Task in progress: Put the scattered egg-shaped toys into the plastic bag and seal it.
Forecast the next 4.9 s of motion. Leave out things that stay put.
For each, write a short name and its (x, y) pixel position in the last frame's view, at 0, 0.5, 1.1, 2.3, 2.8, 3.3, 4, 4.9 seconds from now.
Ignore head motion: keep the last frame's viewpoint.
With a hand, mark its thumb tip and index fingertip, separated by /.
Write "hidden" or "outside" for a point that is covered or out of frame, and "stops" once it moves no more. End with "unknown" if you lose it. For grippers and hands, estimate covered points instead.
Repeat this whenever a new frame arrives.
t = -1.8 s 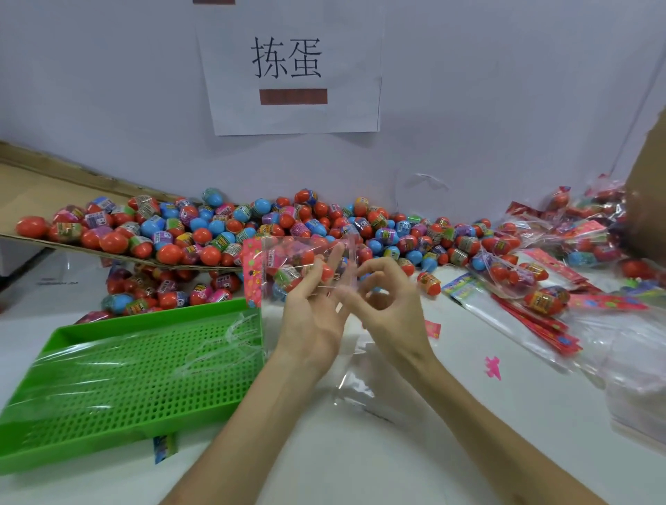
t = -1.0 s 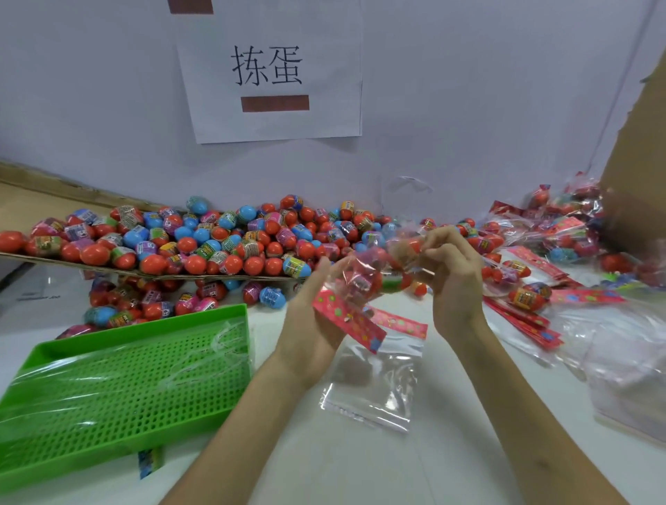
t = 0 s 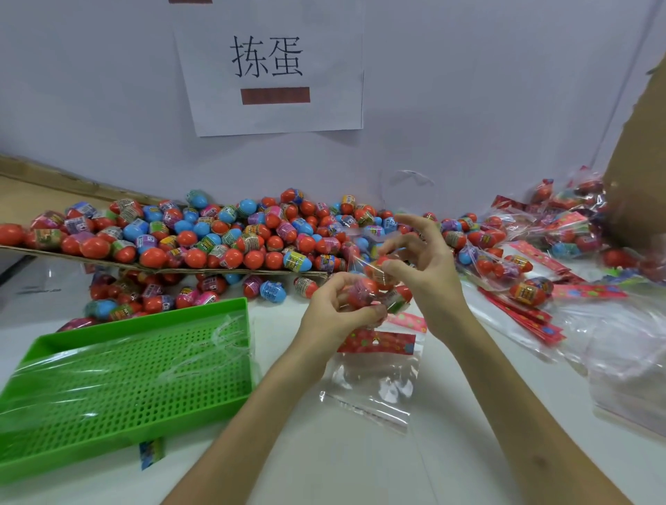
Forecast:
clear red-header bag of toy eggs: (375, 295) (372, 297) (362, 298) (353, 297) (349, 294) (352, 297) (345, 302) (365, 335)
thin clear adhesive backing strip: hidden hidden hidden hidden (341, 226) (338, 235) (329, 243) (351, 267)
left hand: (383, 310)/(371, 287) (380, 298)/(378, 291) (358, 279)/(364, 278) (324, 257)/(325, 259) (310, 262)/(318, 267) (326, 263)/(333, 263) (308, 260)/(324, 259) (346, 285)/(364, 278)
right hand: (381, 263)/(393, 218) (390, 247)/(389, 222) (367, 254)/(375, 236) (355, 268)/(363, 249) (354, 270)/(363, 250) (356, 266)/(365, 252) (366, 266)/(368, 267) (354, 274)/(351, 267)

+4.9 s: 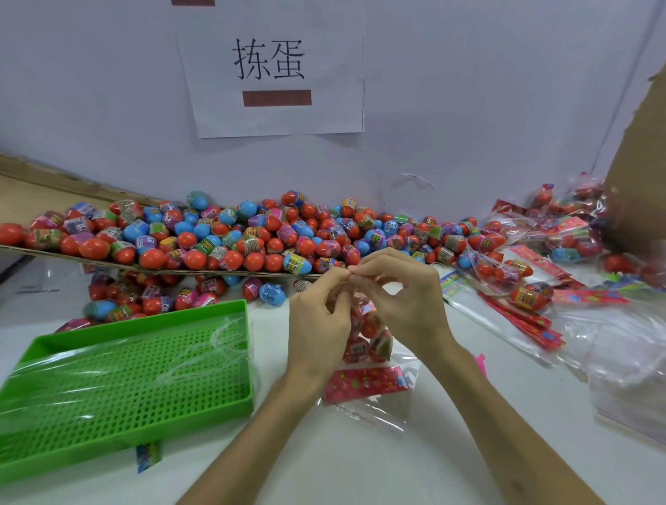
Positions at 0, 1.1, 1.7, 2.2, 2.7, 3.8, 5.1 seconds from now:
clear red-header bag of toy eggs: (364, 338) (369, 347) (369, 346) (370, 345) (353, 323) (349, 318) (370, 315)
thin clear adhesive backing strip: (351, 271) (476, 244) (215, 360) hidden hidden hidden hidden
left hand: (346, 288)/(364, 281) (341, 301)/(346, 299) unknown
right hand: (354, 278)/(351, 270) (488, 231)/(486, 231) (207, 363)/(212, 362) (340, 272)/(323, 269) (378, 285)/(379, 290) (361, 278)/(360, 264) (381, 277)/(380, 269)

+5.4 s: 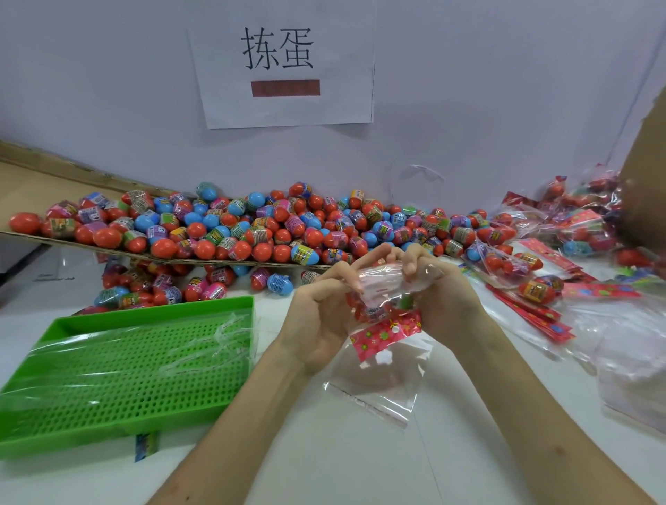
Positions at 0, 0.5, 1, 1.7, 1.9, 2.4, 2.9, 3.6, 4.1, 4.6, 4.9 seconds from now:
clear red-header bag of toy eggs: (383, 304) (389, 304) (395, 307) (364, 275) (351, 269) (327, 255) (364, 267) (388, 279) (389, 277) (615, 110) (613, 169)
left hand: (363, 285)/(361, 289) (360, 282)/(360, 293) (358, 287)/(348, 300) (359, 277)/(332, 278) (351, 273)/(327, 271) (323, 260)/(310, 238) (376, 275)/(356, 231) (385, 298)/(381, 236) (331, 279)/(329, 265) (330, 295)/(334, 280) (363, 298)/(370, 287)
right hand: (402, 277)/(410, 273) (405, 273)/(423, 276) (405, 274)/(425, 276) (408, 251)/(389, 246) (358, 275)/(346, 242) (390, 263)/(371, 270) (385, 241)/(358, 231) (409, 240)/(377, 253) (400, 258)/(395, 258) (533, 186)/(526, 180) (503, 230)/(495, 222)

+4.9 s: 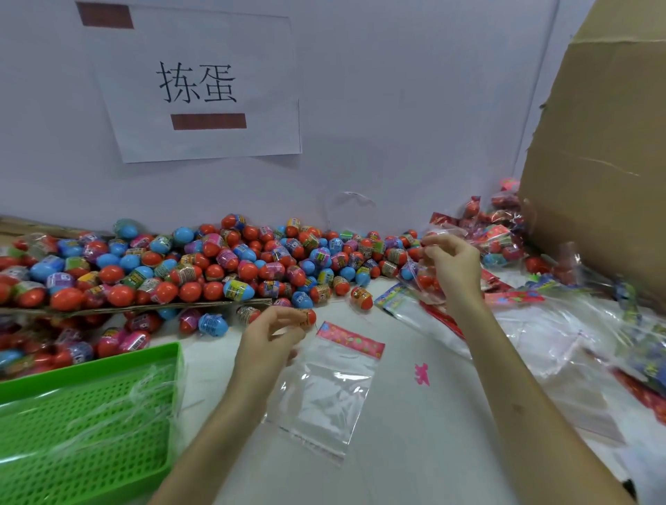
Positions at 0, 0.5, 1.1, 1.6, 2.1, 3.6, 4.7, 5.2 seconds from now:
clear plastic bag with red header: (329, 387) (329, 387) (311, 365) (330, 304) (335, 287) (301, 308) (302, 297) (286, 294)
red toy egg with orange label: (361, 298) (361, 298) (361, 298) (361, 298) (361, 298) (361, 298) hidden (338, 265)
left hand: (301, 331)/(307, 319) (325, 360)/(323, 335) (310, 355)/(299, 330) (317, 319)/(296, 350) (305, 313)/(305, 309) (329, 322)/(299, 339) (295, 324)/(313, 320) (300, 317)/(308, 307)
right hand: (428, 251)/(420, 244) (340, 306)/(355, 273) (323, 338)/(324, 308) (373, 279)/(375, 276) (372, 276)/(371, 269) (320, 315)/(300, 310) (332, 281)/(345, 266) (340, 265)/(341, 261)

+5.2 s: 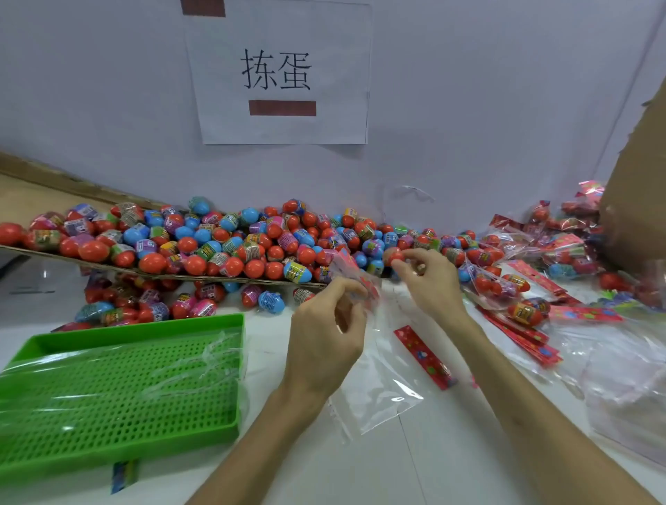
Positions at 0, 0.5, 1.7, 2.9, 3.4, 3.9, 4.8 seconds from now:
clear plastic bag with red header: (354, 279) (332, 271) (362, 304) (365, 311) (362, 310) (349, 304) (336, 304)
red toy egg with orange label: (395, 258) (357, 292) (375, 296) (377, 326) (372, 320) (362, 321) (352, 309)
red toy egg with gold label: hidden hidden hidden (370, 282) (368, 283) (342, 307) (329, 297)
left hand: (359, 304)/(369, 295) (360, 305)/(353, 266) (355, 292)/(361, 288) (370, 289)/(363, 284) (358, 290)/(342, 258) (330, 276)/(338, 265) (306, 267)/(321, 258)
right hand: (396, 259)/(397, 254) (364, 293)/(356, 283) (384, 295)/(371, 287) (370, 286)/(373, 268) (370, 291)/(364, 265) (402, 254)/(411, 233) (386, 275)/(386, 263)

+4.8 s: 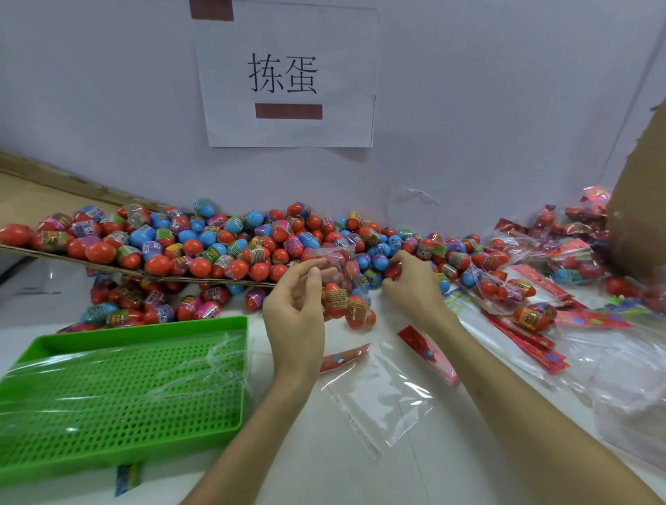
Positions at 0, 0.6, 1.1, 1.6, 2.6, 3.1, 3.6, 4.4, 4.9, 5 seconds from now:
clear plastic bag with red header: (341, 307) (358, 304) (362, 315) (356, 314) (362, 318) (365, 298) (375, 325) (370, 322) (369, 321) (362, 315)
red toy egg with orange label: (358, 312) (370, 319) (373, 335) (365, 340) (373, 337) (384, 311) (395, 341) (387, 339) (379, 337) (375, 332)
red toy egg with gold label: (334, 300) (350, 315) (352, 335) (343, 340) (347, 330) (355, 304) (359, 332) (356, 334) (354, 336) (348, 332)
red toy egg with pink label: (393, 271) (370, 268) (364, 313) (353, 321) (350, 305) (342, 299) (365, 310) (362, 308) (356, 307) (346, 304)
red toy egg with brownish label: hidden (406, 281) (405, 263) (358, 293) (380, 300) (390, 281) (394, 304) (390, 304) (384, 309) (376, 299)
left hand: (312, 270)/(327, 261) (344, 272)/(355, 260) (352, 280)/(361, 268) (344, 276)/(355, 264) (346, 274)/(349, 265) (373, 308)/(373, 298) (388, 349)/(387, 325) (381, 330)/(379, 311) (373, 303)/(374, 303) (366, 299)/(364, 297)
right hand: (391, 279)/(391, 266) (373, 274)/(376, 258) (389, 263)/(407, 249) (372, 282)/(367, 281) (356, 311)/(360, 295) (393, 273)/(389, 259) (381, 300)/(393, 291) (380, 298)/(386, 292) (377, 292)/(379, 264) (383, 272)/(403, 229)

